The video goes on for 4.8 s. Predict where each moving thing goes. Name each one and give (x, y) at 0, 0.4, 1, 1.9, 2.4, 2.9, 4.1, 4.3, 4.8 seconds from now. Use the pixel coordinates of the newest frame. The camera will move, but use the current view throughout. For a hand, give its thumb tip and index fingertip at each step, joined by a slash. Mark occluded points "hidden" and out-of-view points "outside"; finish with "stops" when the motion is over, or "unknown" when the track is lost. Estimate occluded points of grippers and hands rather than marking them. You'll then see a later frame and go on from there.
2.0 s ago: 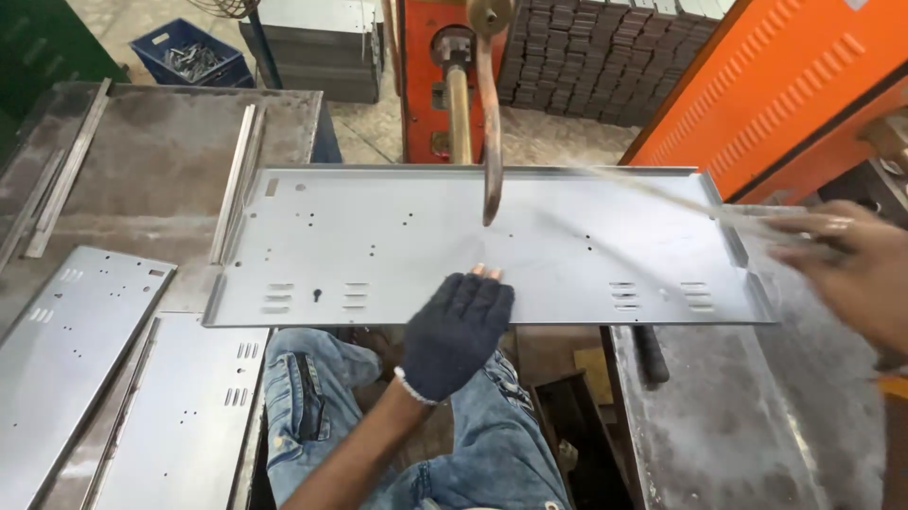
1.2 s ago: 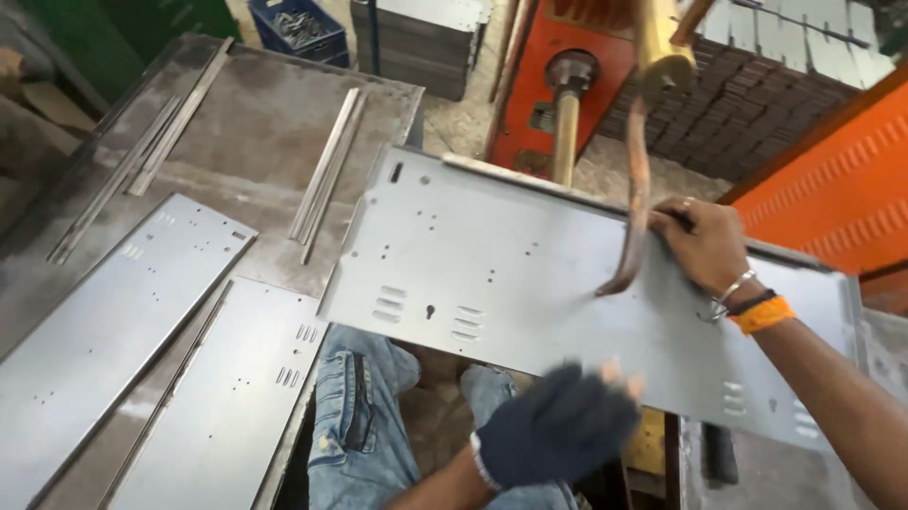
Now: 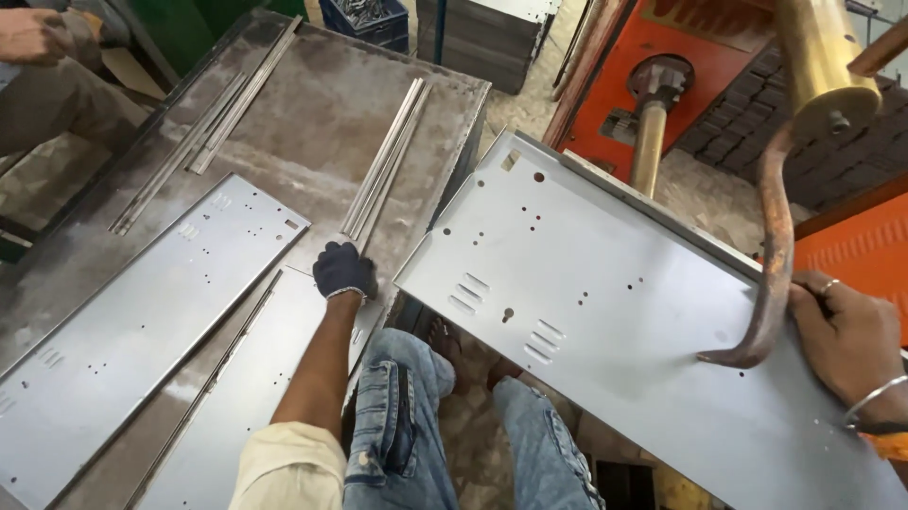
grey perforated sheet metal panel: (674, 340) (673, 340) (658, 331) (683, 353) (679, 348) (693, 370) (680, 361) (685, 364) (693, 358)
long thin metal bar: (724, 252) (721, 250) (728, 255) (766, 272) (752, 268) (771, 282) (741, 264) (747, 262) (784, 273)
narrow metal channel strip: (390, 167) (386, 177) (346, 234) (247, 263) (573, 276) (713, 270) (707, 260) (719, 262) (761, 277)
left hand: (365, 261)/(352, 256) (364, 267)/(345, 252) (289, 309)/(288, 320) (69, 343)/(78, 361) (363, 277)/(358, 295) (537, 218)/(517, 247) (521, 184)/(533, 170) (543, 210)/(552, 174) (551, 209)/(557, 194)
right hand: (791, 289)/(792, 285) (790, 284)/(789, 276) (784, 274)/(786, 267) (768, 269)/(762, 262) (771, 266)/(759, 268) (768, 290)/(755, 265) (767, 276)/(768, 264) (772, 277)/(769, 267) outside

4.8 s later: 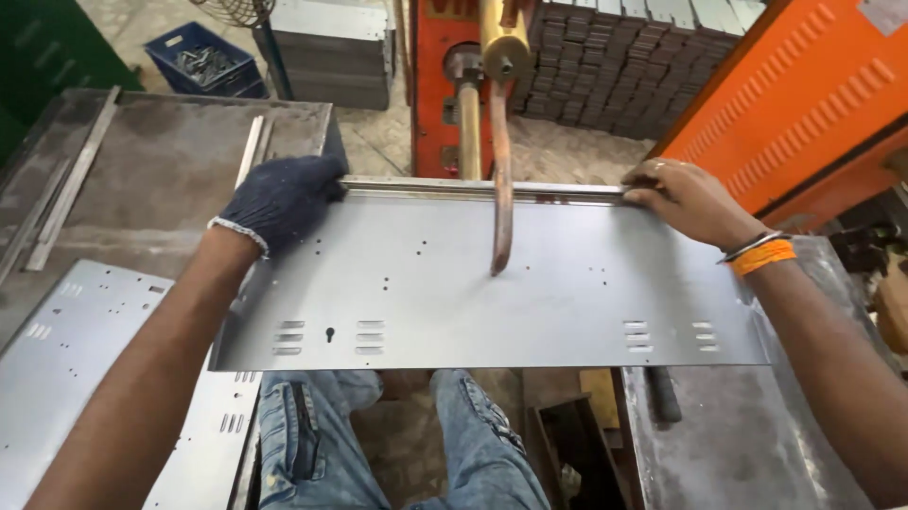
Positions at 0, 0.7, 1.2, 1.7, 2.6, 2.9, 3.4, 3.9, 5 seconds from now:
grey perforated sheet metal panel: (490, 275) (490, 276) (481, 371) (487, 346) (583, 381) (578, 373) (628, 372) (668, 384) (390, 366)
long thin metal bar: (525, 186) (524, 189) (525, 267) (523, 246) (609, 278) (603, 272) (645, 272) (675, 285) (435, 263)
narrow metal channel strip: (525, 195) (524, 199) (524, 278) (523, 256) (609, 287) (604, 281) (646, 281) (675, 294) (434, 273)
left hand: (332, 190)/(336, 176) (332, 190)/(330, 182) (311, 270)/(309, 262) (318, 264)/(320, 246) (412, 267)/(414, 262) (410, 266)/(409, 260) (436, 260)/(434, 255) (477, 256)/(472, 247) (299, 286)/(282, 238)
right hand: (626, 197)/(627, 183) (644, 195)/(656, 199) (660, 274)/(679, 274) (667, 262)/(685, 260) (754, 292)/(777, 290) (654, 287)/(667, 274) (687, 286)/(704, 279) (719, 299)/(736, 294) (536, 267)/(553, 263)

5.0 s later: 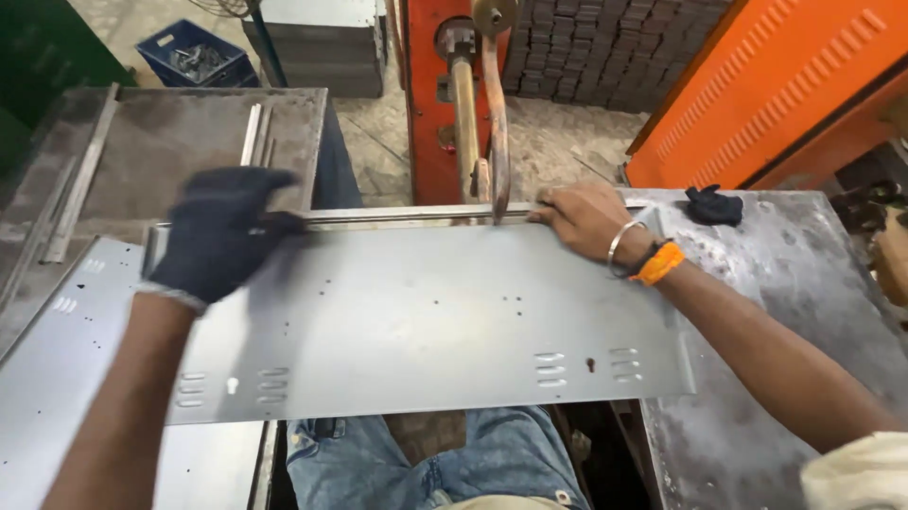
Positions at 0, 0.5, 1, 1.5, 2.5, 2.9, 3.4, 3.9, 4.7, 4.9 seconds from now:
grey perforated sheet metal panel: (400, 309) (382, 315) (386, 316) (299, 346) (283, 369) outside outside outside (208, 425) (208, 425)
long thin metal bar: (437, 211) (412, 215) (412, 216) (333, 230) (320, 248) (274, 386) (275, 419) (310, 405) (359, 345) (354, 369)
narrow metal channel strip: (437, 221) (411, 224) (413, 227) (335, 242) (321, 259) (274, 393) (276, 426) (240, 449) (155, 413) (155, 413)
left hand: (312, 234)/(293, 190) (372, 231)/(382, 216) (377, 235)/(378, 230) (287, 255)/(296, 246) (276, 280)/(279, 272) (264, 404)/(267, 391) (279, 456)/(250, 435) (249, 487)/(228, 464) (93, 499)/(48, 497) (253, 406)/(256, 385)
right hand: (533, 214)/(549, 210) (514, 218)/(540, 219) (518, 216)/(534, 215) (529, 206)/(519, 197) (539, 223)/(516, 219) (443, 357)/(425, 314) (381, 390)/(368, 354) (432, 331)/(418, 309) (450, 389)/(457, 380) (448, 405)/(458, 398)

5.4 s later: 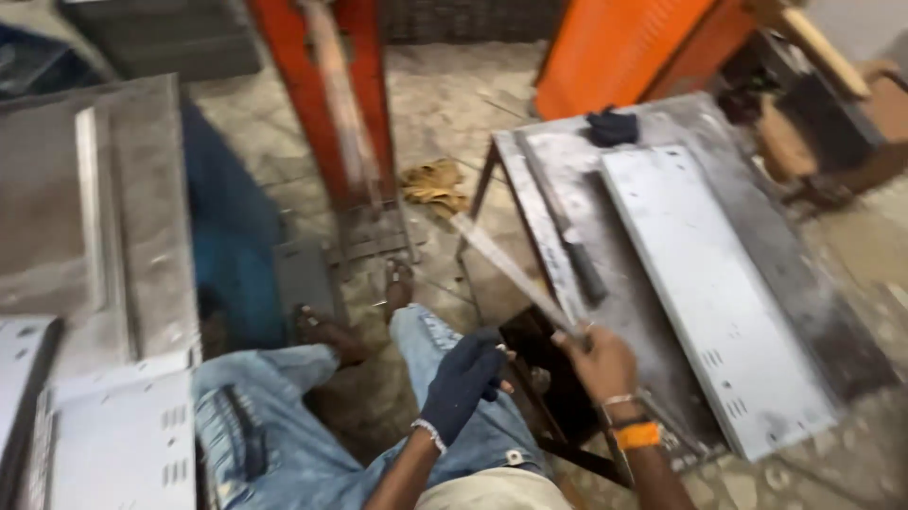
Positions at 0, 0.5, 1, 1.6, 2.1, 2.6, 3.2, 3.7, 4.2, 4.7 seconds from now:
grey perforated sheet metal panel: (717, 290) (717, 290) (701, 220) (452, 334) (432, 296) (401, 278) (362, 224) (346, 231) (359, 218) (381, 199)
long thin metal bar: (546, 305) (681, 286) (763, 196) (536, 450) (481, 399) (419, 386) (524, 260) (433, 163) (372, 126) (348, 117)
narrow metal channel strip: (125, 262) (125, 262) (125, 262) (125, 262) (125, 262) (125, 262) (125, 262) (125, 262) (125, 262) (96, 262)
left hand: (493, 351)/(501, 344) (521, 338)/(526, 335) (585, 294)/(599, 287) (518, 311)/(544, 286) (437, 295)/(457, 278) (431, 290)/(448, 273) (379, 324)/(392, 296) (337, 333)/(336, 313) (324, 346)/(316, 312) (108, 330)/(83, 328)
right hand: (560, 338)/(577, 339) (671, 288)/(675, 286) (755, 266)/(813, 267) (532, 421)/(536, 425) (483, 380)/(477, 377) (444, 354)/(424, 351) (538, 263)/(541, 256) (442, 175)/(448, 157) (405, 121)/(410, 115) (402, 122)/(414, 126)

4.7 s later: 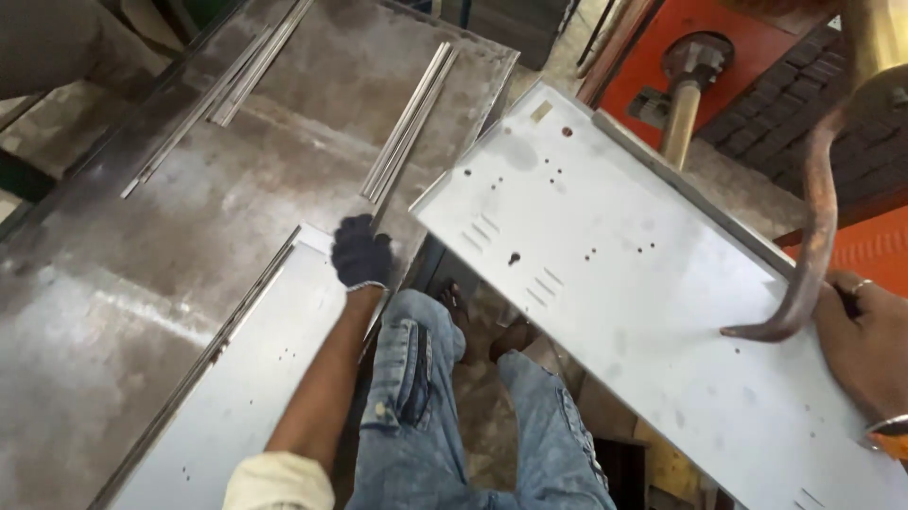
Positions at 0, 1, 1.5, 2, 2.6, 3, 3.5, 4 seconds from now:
grey perforated sheet metal panel: (681, 305) (673, 334) (678, 343) (684, 341) (698, 353) (690, 345) stops
long thin metal bar: (745, 234) (736, 240) (749, 246) (752, 246) (764, 251) (750, 244) (751, 244) (772, 251)
narrow metal channel strip: (400, 170) (289, 250) (468, 240) (798, 316) (770, 266) (753, 259) (757, 260) (784, 268)
left hand: (389, 235)/(377, 221) (169, 326)/(180, 314) (279, 177)/(288, 173) (594, 253)/(584, 248) (514, 205)/(514, 186) (510, 185)/(521, 172) (526, 173)/(540, 158) (550, 182)/(549, 168)
right hand: (817, 285)/(811, 290) (794, 250)/(788, 256) (801, 250)/(794, 256) (802, 257)/(793, 258) (802, 266)/(796, 258) (800, 265)/(791, 248) (801, 267)/(792, 254) (844, 278)/(841, 263)

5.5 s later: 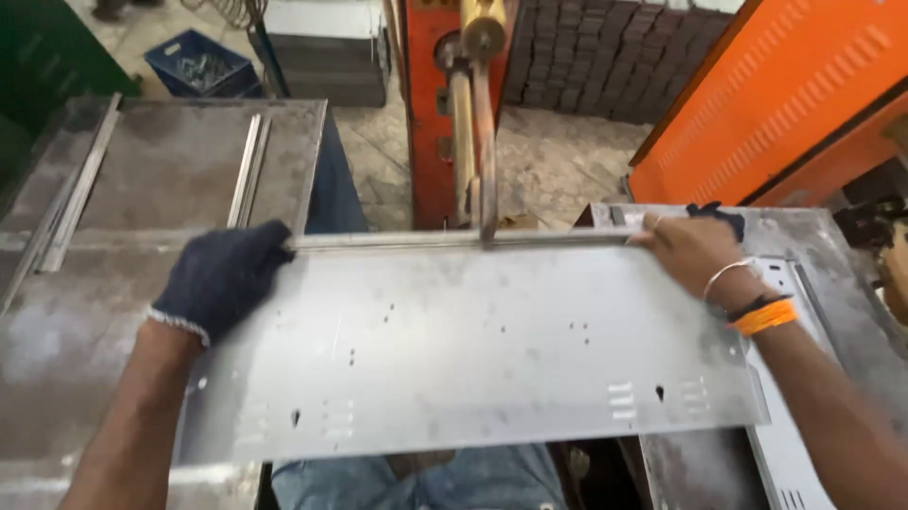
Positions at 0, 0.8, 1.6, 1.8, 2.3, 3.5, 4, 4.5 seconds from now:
grey perforated sheet metal panel: (465, 340) (559, 340) (623, 342) (659, 347) (660, 353) (368, 347) (363, 349) (336, 362)
long thin metal bar: (504, 237) (576, 238) (629, 242) (660, 249) (665, 255) (392, 243) (384, 241) (359, 248)
narrow metal channel strip: (504, 245) (576, 248) (630, 251) (660, 257) (665, 264) (391, 253) (384, 250) (360, 257)
left hand: (278, 259)/(284, 240) (376, 247)/(382, 233) (438, 221)/(434, 220) (458, 206)/(455, 208) (467, 211)/(458, 203) (355, 262)/(356, 251) (351, 260)/(347, 253) (323, 264)/(320, 261)
right hand: (634, 230)/(650, 229) (612, 249)/(635, 255) (681, 250)/(697, 252) (707, 260)/(720, 253) (709, 258)/(728, 254) (503, 242)/(520, 238) (504, 243)/(514, 238) (529, 236)/(530, 226)

